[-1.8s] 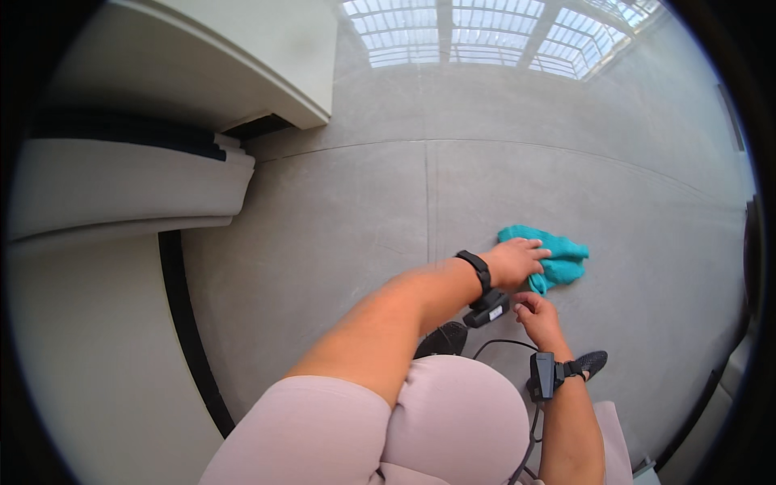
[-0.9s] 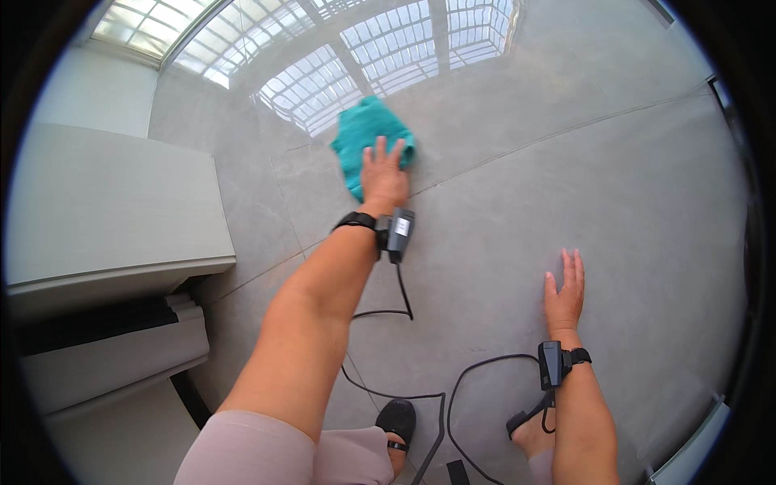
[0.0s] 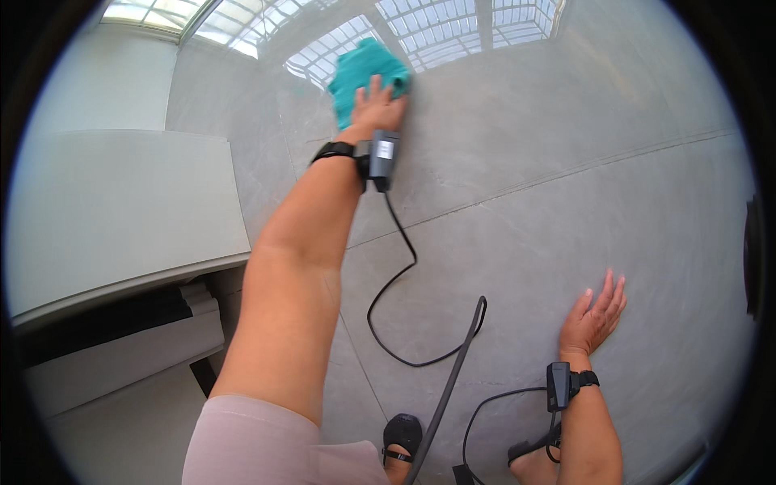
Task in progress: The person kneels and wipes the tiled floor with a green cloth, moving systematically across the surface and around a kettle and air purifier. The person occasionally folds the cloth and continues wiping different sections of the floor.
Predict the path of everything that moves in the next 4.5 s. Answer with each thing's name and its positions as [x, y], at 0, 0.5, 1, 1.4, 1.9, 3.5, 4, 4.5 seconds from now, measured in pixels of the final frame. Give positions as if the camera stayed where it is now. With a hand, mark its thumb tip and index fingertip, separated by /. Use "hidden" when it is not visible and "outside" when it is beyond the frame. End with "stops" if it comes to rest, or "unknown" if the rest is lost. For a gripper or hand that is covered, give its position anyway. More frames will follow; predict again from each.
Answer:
teal green cloth: [366, 76] [310, 132] [259, 156] [319, 91] [617, 195] [402, 291] [514, 376] [484, 281]
left hand: [403, 109]/[402, 96] [348, 152]/[336, 137] [280, 164]/[273, 153] [351, 111]/[344, 101] [602, 186]/[595, 182] [428, 324]/[429, 304] [483, 405]/[497, 406] [463, 270]/[462, 255]
right hand: [591, 294]/[612, 273] [574, 263]/[586, 236] [527, 206]/[539, 174] [510, 209]/[522, 174] [503, 198]/[513, 171] [636, 297]/[626, 286] [735, 276]/[724, 268] [684, 266]/[677, 252]

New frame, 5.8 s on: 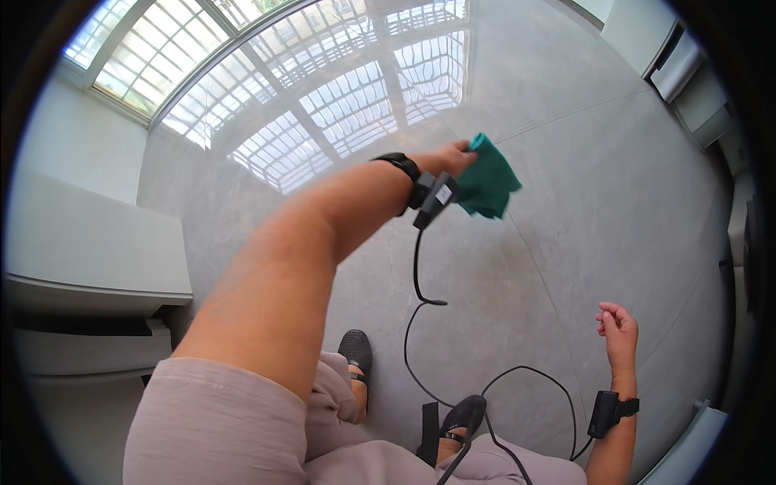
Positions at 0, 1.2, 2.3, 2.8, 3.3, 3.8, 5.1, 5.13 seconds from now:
teal green cloth: [486, 178] [286, 169] [517, 222] [360, 185] [620, 314] [384, 219] [533, 241] [533, 240]
left hand: [475, 154]/[476, 151] [308, 162]/[299, 161] [342, 206]/[331, 193] [333, 211]/[322, 197] [328, 209]/[317, 195] [324, 200]/[312, 188] stops
right hand: [606, 312]/[601, 306] [459, 300]/[471, 251] [492, 250]/[499, 228] [362, 209]/[354, 204] [610, 321]/[619, 304] [375, 249]/[372, 245] [510, 263]/[516, 259] [511, 263]/[517, 260]

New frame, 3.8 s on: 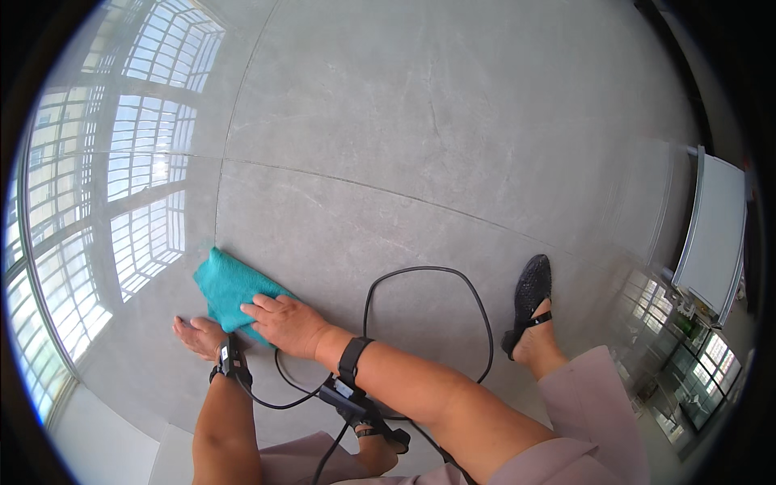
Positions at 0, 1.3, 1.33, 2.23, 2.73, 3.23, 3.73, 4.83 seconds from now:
teal green cloth: [240, 292] [410, 146] [408, 145] [253, 159] [445, 41] [276, 99] [172, 157] [486, 65]
left hand: [191, 321]/[175, 318] [193, 319]/[176, 316] [194, 320]/[176, 316] [200, 320]/[181, 318] [198, 323]/[180, 320] [203, 321]/[184, 320] [211, 318]/[189, 316] [226, 91]/[213, 85]
right hand: [267, 331]/[261, 327] [403, 203]/[407, 190] [405, 201]/[410, 190] [294, 216]/[277, 205] [462, 95]/[441, 74] [326, 147]/[312, 134] [225, 156]/[201, 165] [473, 98]/[467, 91]

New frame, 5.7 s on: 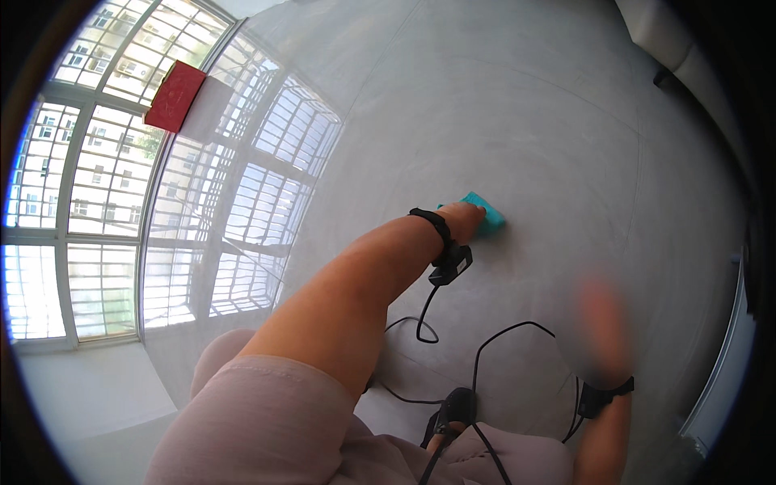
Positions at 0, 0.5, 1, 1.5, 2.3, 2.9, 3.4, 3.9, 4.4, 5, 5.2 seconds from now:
teal green cloth: [481, 215] [481, 109] [250, 212] [290, 193] [265, 234] [425, 132] [473, 170] [366, 240] [632, 269] [384, 240] [615, 238]
left hand: [460, 236]/[481, 220] [473, 113]/[472, 98] [247, 208]/[247, 213] [304, 199]/[293, 188] [274, 236]/[262, 233] [431, 156]/[430, 133] [317, 221]/[310, 206] [319, 238]/[308, 221] stops
right hand: [589, 297]/[587, 294] [636, 265]/[634, 251] [451, 238]/[452, 230] [429, 293]/[430, 289] [424, 252]/[424, 255] [403, 239]/[405, 249] [458, 194]/[465, 172] [378, 266]/[360, 255] [619, 255]/[633, 245] [408, 268]/[394, 257] [598, 255]/[603, 237]

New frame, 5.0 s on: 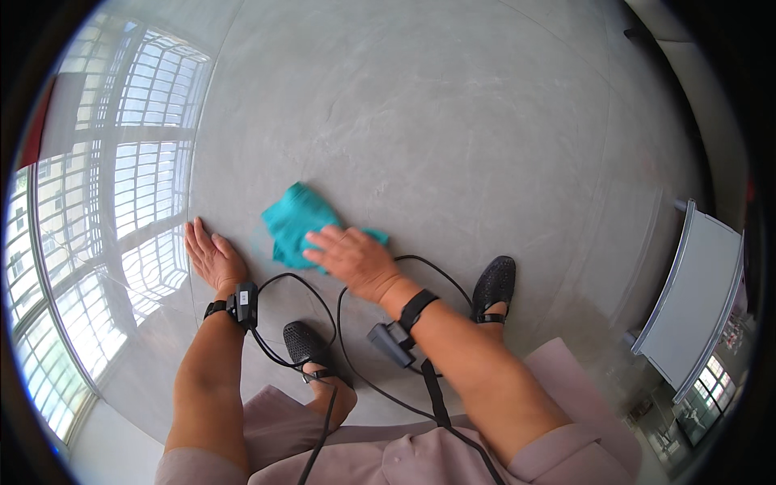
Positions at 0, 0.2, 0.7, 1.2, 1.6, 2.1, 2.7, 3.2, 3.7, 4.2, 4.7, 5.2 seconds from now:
teal green cloth: [307, 226] [575, 187] [292, 136] outside [495, 79] [178, 128] outside [128, 177] [547, 75] [178, 134] [492, 20] [272, 32]
left hand: [214, 236]/[194, 219] [217, 235]/[198, 218] [170, 198]/[156, 193] [160, 191]/[145, 194] [175, 189]/[157, 191] [181, 189]/[161, 190] unknown
right hand: [348, 254]/[326, 245] [556, 202]/[561, 183] [344, 174]/[314, 164] [411, 38]/[392, 14] [486, 79]/[491, 64] [211, 124]/[187, 134] outside [154, 164]/[145, 173] [526, 63]/[531, 56] [199, 163]/[189, 157] [477, 33]/[476, 20] [258, 62]/[263, 58]

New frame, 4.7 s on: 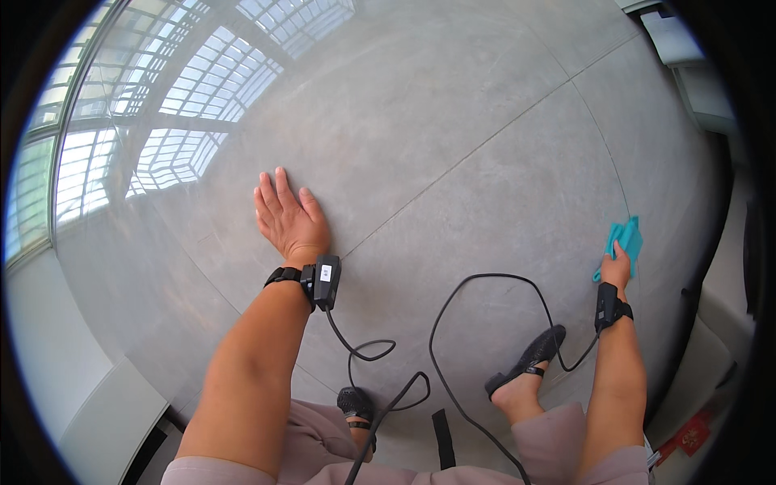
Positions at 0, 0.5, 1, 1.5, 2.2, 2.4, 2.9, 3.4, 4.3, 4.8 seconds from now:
teal green cloth: [621, 247] [515, 147] [487, 149] [499, 136] [501, 131] [496, 129] [458, 160] [568, 191] [301, 295] [550, 96]
right hand: [605, 248]/[612, 235] [481, 157]/[487, 158] [460, 160]/[469, 164] [462, 161]/[472, 161] [460, 163]/[481, 143] [463, 160]/[475, 142] [434, 200]/[431, 192] [548, 211]/[547, 194] [343, 316]/[328, 315] [545, 134]/[531, 113]

